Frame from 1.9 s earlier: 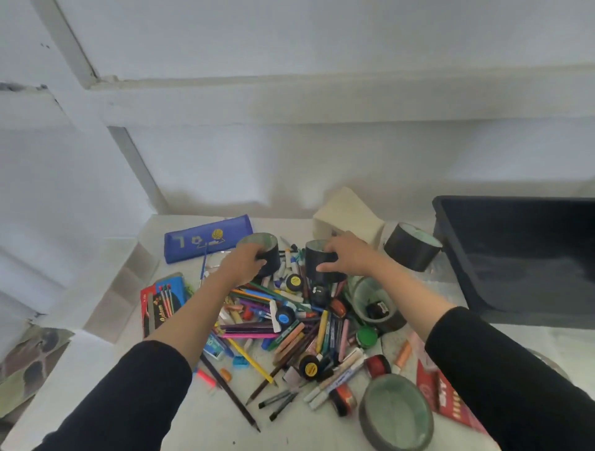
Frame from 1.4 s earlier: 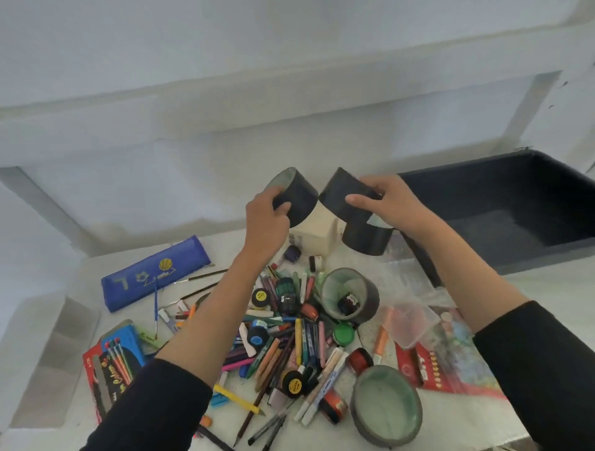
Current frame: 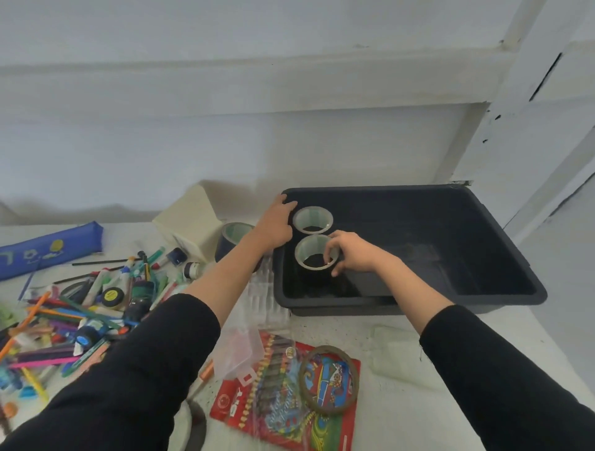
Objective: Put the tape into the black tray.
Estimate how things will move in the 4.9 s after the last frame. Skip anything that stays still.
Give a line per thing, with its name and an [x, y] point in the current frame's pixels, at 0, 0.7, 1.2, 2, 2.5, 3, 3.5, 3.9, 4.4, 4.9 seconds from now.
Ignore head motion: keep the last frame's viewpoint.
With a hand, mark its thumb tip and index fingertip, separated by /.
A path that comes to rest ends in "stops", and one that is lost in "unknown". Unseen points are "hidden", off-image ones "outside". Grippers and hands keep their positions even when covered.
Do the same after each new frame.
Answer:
black tape roll: [234, 242] [234, 242] [237, 247] [343, 203] [396, 256] [365, 261] stops
black tape roll: [194, 308] [194, 308] [197, 311] [271, 202] [375, 208] [358, 221] stops
black tape roll: [189, 428] [189, 428] [189, 428] [189, 428] [189, 428] [189, 428] [189, 428] [189, 428] [189, 428] [175, 429]
left hand: [285, 228]/[295, 201] [248, 244]/[262, 228] [207, 322]/[187, 324] [264, 208]/[265, 202] [350, 219]/[368, 215] [335, 226]/[356, 223] [332, 230]/[348, 218] [308, 235]/[319, 223] [223, 272]/[236, 261] outside/[202, 384]
right hand: [333, 277]/[326, 263] [297, 238]/[303, 221] [225, 252]/[242, 245] [326, 220]/[335, 206] [409, 274]/[399, 262] [392, 274]/[376, 271] [383, 268]/[369, 268] [358, 272]/[357, 263] [310, 293]/[308, 299] [326, 400]/[332, 378]

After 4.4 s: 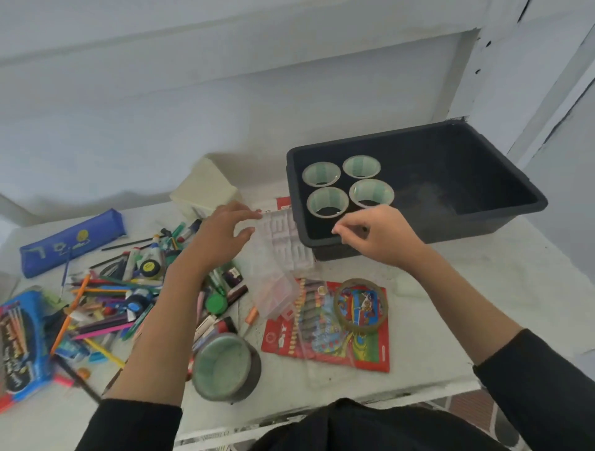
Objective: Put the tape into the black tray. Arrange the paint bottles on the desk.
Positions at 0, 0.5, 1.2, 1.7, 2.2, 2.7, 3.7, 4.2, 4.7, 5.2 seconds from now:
black tape roll: [226, 368] [239, 358] [273, 297] [363, 168] [412, 141] [399, 167] stops
thin yellowish tape roll: [360, 305] [360, 305] [365, 263] [425, 174] [429, 204] [411, 204] [415, 207] stops
long clear plastic box: [264, 272] [264, 272] [264, 272] [264, 272] [264, 272] [264, 272] [264, 272] [264, 272] [251, 251] [207, 251]
left hand: [251, 225]/[261, 215] [237, 398]/[253, 319] [276, 328]/[268, 267] [384, 176]/[360, 134] [430, 157]/[418, 121] [410, 180]/[406, 146] [311, 204]/[317, 176] [276, 242]/[235, 234] [271, 228]/[227, 221] [226, 233]/[189, 217]
right hand: [336, 226]/[335, 234] [362, 321]/[363, 304] [369, 269]/[370, 262] [430, 177]/[428, 171] [444, 212]/[439, 209] [428, 218]/[424, 204] [380, 189]/[386, 195] [304, 206]/[310, 212] [286, 247]/[292, 258] [290, 282]/[298, 288]

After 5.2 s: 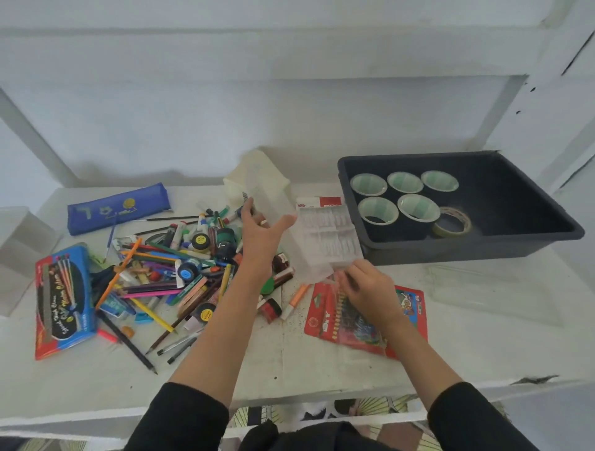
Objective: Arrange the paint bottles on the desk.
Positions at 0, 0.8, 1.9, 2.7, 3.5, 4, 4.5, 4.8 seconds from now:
long clear plastic box: [284, 226] [114, 333] [161, 406] [169, 416] [143, 410] [116, 419] [103, 425] [104, 428]
orange paint bottle: [237, 337] [237, 337] [201, 325] [109, 404] stops
golden yellow paint bottle: [205, 313] [205, 313] [205, 313] [205, 313] [198, 313] [127, 371] [116, 375] [119, 376]
left hand: [292, 216]/[254, 197] [75, 349]/[63, 307] [130, 428]/[119, 367] [141, 430]/[129, 366] [135, 422]/[123, 352] [116, 421]/[122, 349] [102, 433]/[125, 346] [102, 433]/[124, 345]
right hand: [342, 271]/[347, 278] [181, 306]/[168, 310] [201, 329]/[197, 316] [118, 388]/[115, 389] [197, 316]/[200, 306] [131, 378]/[115, 362] [151, 374]/[109, 362] [150, 384]/[115, 372]

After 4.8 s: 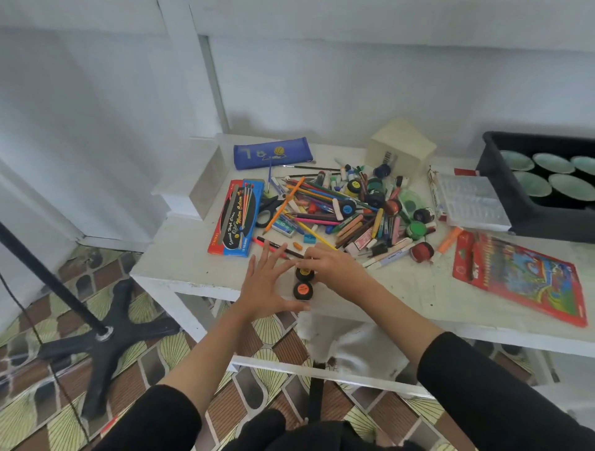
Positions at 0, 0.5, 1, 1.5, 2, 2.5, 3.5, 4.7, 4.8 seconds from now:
blue paint bottle: [347, 209] [340, 215] [332, 223] [322, 291] stops
red paint bottle: [421, 252] [421, 252] [421, 252] [421, 252] [421, 252] [421, 254] [324, 273] stops
green paint bottle: [416, 230] [416, 230] [416, 230] [416, 230] [416, 230] [416, 230] [416, 230] [350, 276] [344, 288]
right hand: [320, 288]/[300, 271] [341, 212]/[337, 196] [323, 229]/[319, 219] [318, 292]/[313, 284] [366, 242]/[362, 242] [413, 249]/[428, 258] [322, 269]/[325, 261] [347, 279]/[345, 266] [342, 289]/[339, 272]

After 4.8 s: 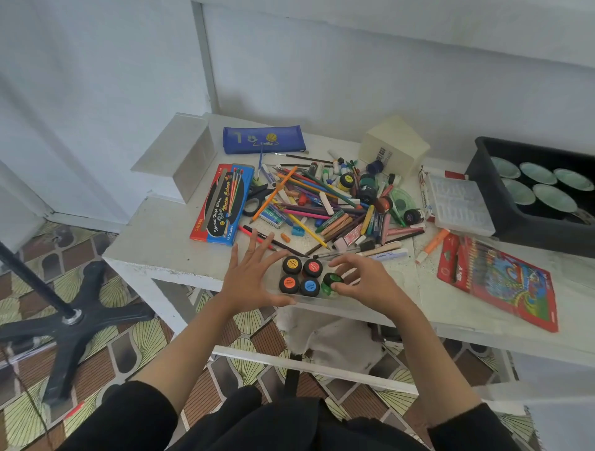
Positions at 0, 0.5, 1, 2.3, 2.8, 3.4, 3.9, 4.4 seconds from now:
purple paint bottle: [413, 217] [413, 217] [412, 218] [337, 267] [337, 267] [332, 271] stops
right hand: [329, 284]/[328, 267] [326, 293]/[322, 269] [415, 223]/[412, 205] [330, 274]/[339, 262] [333, 280]/[338, 259] [351, 256]/[344, 261] [383, 202]/[393, 193] [374, 206]/[386, 208]

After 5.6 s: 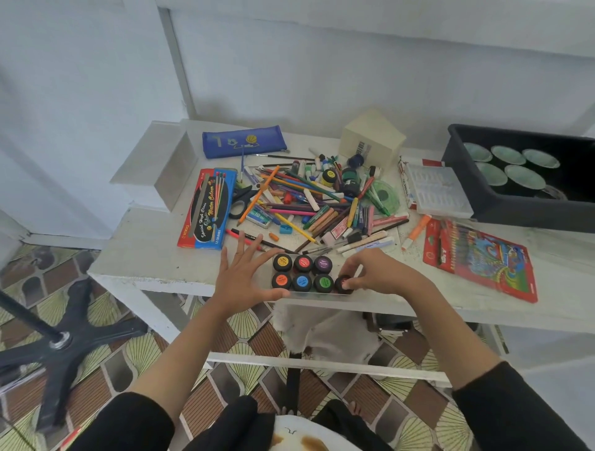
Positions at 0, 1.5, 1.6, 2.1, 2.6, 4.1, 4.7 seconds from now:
black paint bottle: [351, 188] [353, 185] [353, 199] [355, 262] [341, 266] stops
lemon yellow paint bottle: [329, 176] [329, 176] [329, 176] [329, 176] [329, 176] [329, 175] [339, 194]
right hand: [342, 283]/[339, 278] [352, 184]/[354, 173] [355, 198]/[353, 190] [348, 267]/[341, 262] [339, 266]/[344, 255] [338, 182]/[321, 164] [335, 197]/[334, 187]

